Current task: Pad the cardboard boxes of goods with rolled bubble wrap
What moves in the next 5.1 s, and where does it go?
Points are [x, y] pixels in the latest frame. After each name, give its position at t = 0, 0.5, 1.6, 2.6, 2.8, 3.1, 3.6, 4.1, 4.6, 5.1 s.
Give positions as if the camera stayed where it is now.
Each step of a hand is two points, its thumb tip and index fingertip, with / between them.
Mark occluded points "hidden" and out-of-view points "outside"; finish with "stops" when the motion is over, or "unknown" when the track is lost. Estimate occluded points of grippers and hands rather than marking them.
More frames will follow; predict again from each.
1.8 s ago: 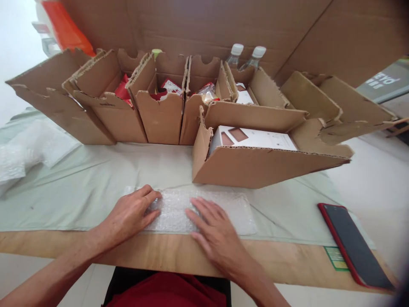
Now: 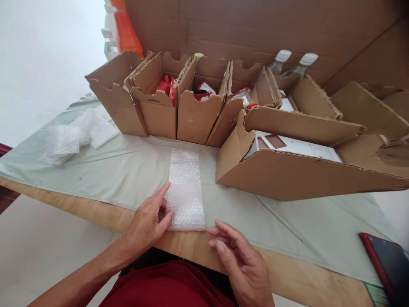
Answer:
bubble wrap strip: [185, 192] [181, 201] [185, 211] [201, 233] [220, 239] [238, 202] [268, 136] [249, 143] [357, 215] [357, 215]
open cardboard box with white carton: [297, 162] [297, 162] [297, 162] [297, 162] [297, 162] [297, 162] [297, 162] [297, 162] [297, 162] [247, 197]
left hand: [168, 208]/[170, 184] [166, 232]/[177, 216] [171, 224]/[178, 209] [194, 230]/[189, 199] [211, 237]/[208, 201] [215, 185]/[213, 162] [218, 206]/[229, 172] [217, 206]/[228, 174] [232, 185]/[221, 145] [204, 209]/[191, 179]
right hand: [217, 237]/[212, 217] [199, 230]/[189, 227] [197, 227]/[188, 218] [216, 250]/[209, 228] unknown

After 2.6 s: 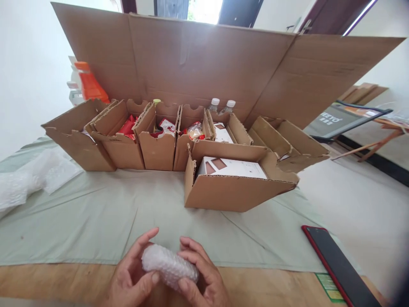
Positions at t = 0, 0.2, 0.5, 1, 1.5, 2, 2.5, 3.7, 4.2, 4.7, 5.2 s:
bubble wrap strip: [169, 266] [186, 267] [195, 222] [207, 162] [199, 167] [269, 213] [269, 213] [269, 213] [269, 213] [269, 213] hidden
open cardboard box with white carton: [233, 179] [233, 179] [233, 179] [233, 179] [233, 179] [233, 179] [198, 216] [271, 206] [273, 198] [263, 178] [251, 156]
left hand: [156, 265]/[156, 230] [169, 267]/[171, 228] [176, 210]/[173, 187] [185, 230]/[188, 195] [183, 231]/[188, 196] [187, 207]/[176, 173] [164, 237]/[154, 209] outside/[261, 240] outside/[287, 249] [282, 262]/[288, 218] [262, 261]/[265, 245]

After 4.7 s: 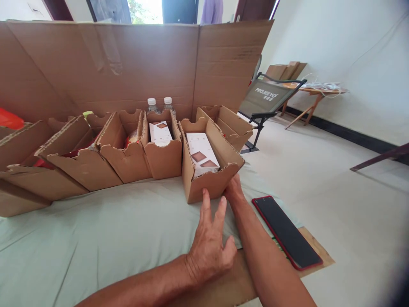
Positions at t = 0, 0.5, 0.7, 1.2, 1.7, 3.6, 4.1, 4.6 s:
open cardboard box with white carton: [208, 164] [200, 145] [198, 137] stops
open cardboard box with white carton: [163, 147] [163, 147] [163, 147] [157, 159] [168, 174] [126, 219] [141, 215] [153, 211]
white product carton: [160, 133] [160, 133] [160, 133] [160, 133] [160, 133] [129, 217] [152, 212] [159, 163]
left hand: [227, 241]/[224, 196] [211, 247]/[216, 228] [177, 294]/[188, 279] outside/[154, 288] outside/[151, 299] [78, 259]/[76, 212] unknown
right hand: [214, 163]/[215, 159] [221, 161]/[219, 163] [209, 159]/[210, 153] [165, 169]/[163, 171] [189, 167]/[192, 170] [102, 226]/[71, 216] [133, 221]/[98, 207] [188, 236]/[188, 209]

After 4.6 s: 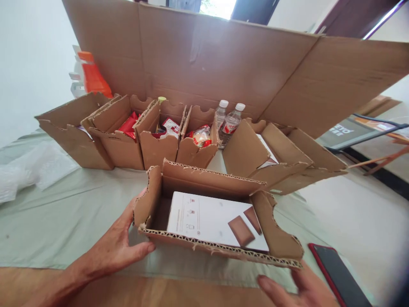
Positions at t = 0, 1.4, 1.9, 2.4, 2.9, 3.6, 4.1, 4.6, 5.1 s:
bubble wrap strip: [8, 182] [8, 182] outside outside [40, 211] [81, 266] outside outside [171, 249]
open cardboard box with white carton: [214, 220] [221, 183] stops
left hand: [152, 239]/[153, 197] [93, 242]/[106, 220] outside outside [38, 219]/[18, 195] outside/[58, 245] [51, 296]/[56, 268] [50, 301]/[48, 283] [100, 251]/[107, 213]

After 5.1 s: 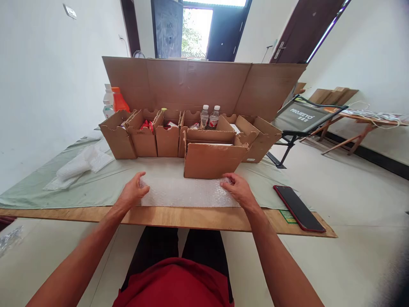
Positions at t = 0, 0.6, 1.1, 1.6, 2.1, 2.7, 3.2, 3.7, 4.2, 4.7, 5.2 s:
bubble wrap strip: [185, 190] [189, 194] [189, 196] [187, 211] [172, 209] [170, 191] [169, 192] [169, 191] [168, 192] [166, 195] [166, 197]
left hand: [148, 188]/[145, 175] [167, 201]/[168, 192] [149, 197]/[147, 191] [147, 177]/[149, 174] [141, 214]/[157, 201] [158, 203]/[160, 189] [159, 212]/[163, 203] [162, 209]/[162, 198] [161, 200]/[162, 192] [160, 198]/[162, 190] [158, 198]/[159, 190]
right hand: [222, 184]/[222, 178] [198, 204]/[196, 195] [229, 193]/[230, 192] [220, 227]/[223, 207] [179, 245]/[174, 238] [186, 220]/[181, 207] [180, 209]/[175, 207] [177, 209]/[172, 207] [177, 208]/[172, 200] [175, 207]/[172, 196] [171, 203]/[170, 194]

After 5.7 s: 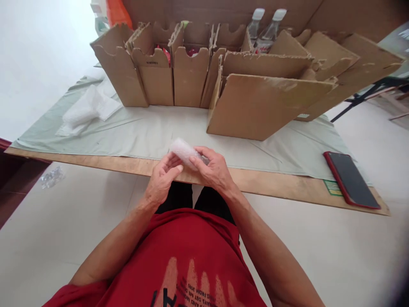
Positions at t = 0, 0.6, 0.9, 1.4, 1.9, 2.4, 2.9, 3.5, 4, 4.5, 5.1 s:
bubble wrap strip: [186, 154] [201, 175] [229, 167] [240, 73] [236, 98] [227, 108] [235, 129] stops
open cardboard box with white carton: [263, 98] [263, 98] [263, 98] [266, 100] [268, 103] [271, 95] [257, 111] [242, 109] [246, 121] [241, 117] [253, 112]
left hand: [182, 166]/[182, 154] [203, 179]/[204, 162] [219, 158]/[226, 124] [230, 97]/[238, 95] [231, 103]/[242, 96] [229, 105]/[239, 90] [236, 107]/[225, 87] [218, 117]/[206, 99] [239, 153]/[231, 118] [246, 161]/[241, 124] [271, 162]/[269, 123]
right hand: [191, 157]/[187, 151] [216, 172]/[209, 160] [261, 146]/[255, 135] [268, 40]/[264, 43] [250, 71]/[248, 76] [237, 87]/[237, 89] [299, 105]/[297, 102] [291, 105]/[285, 100] [298, 100]/[306, 87] [295, 85]/[291, 77] [299, 96]/[276, 98]

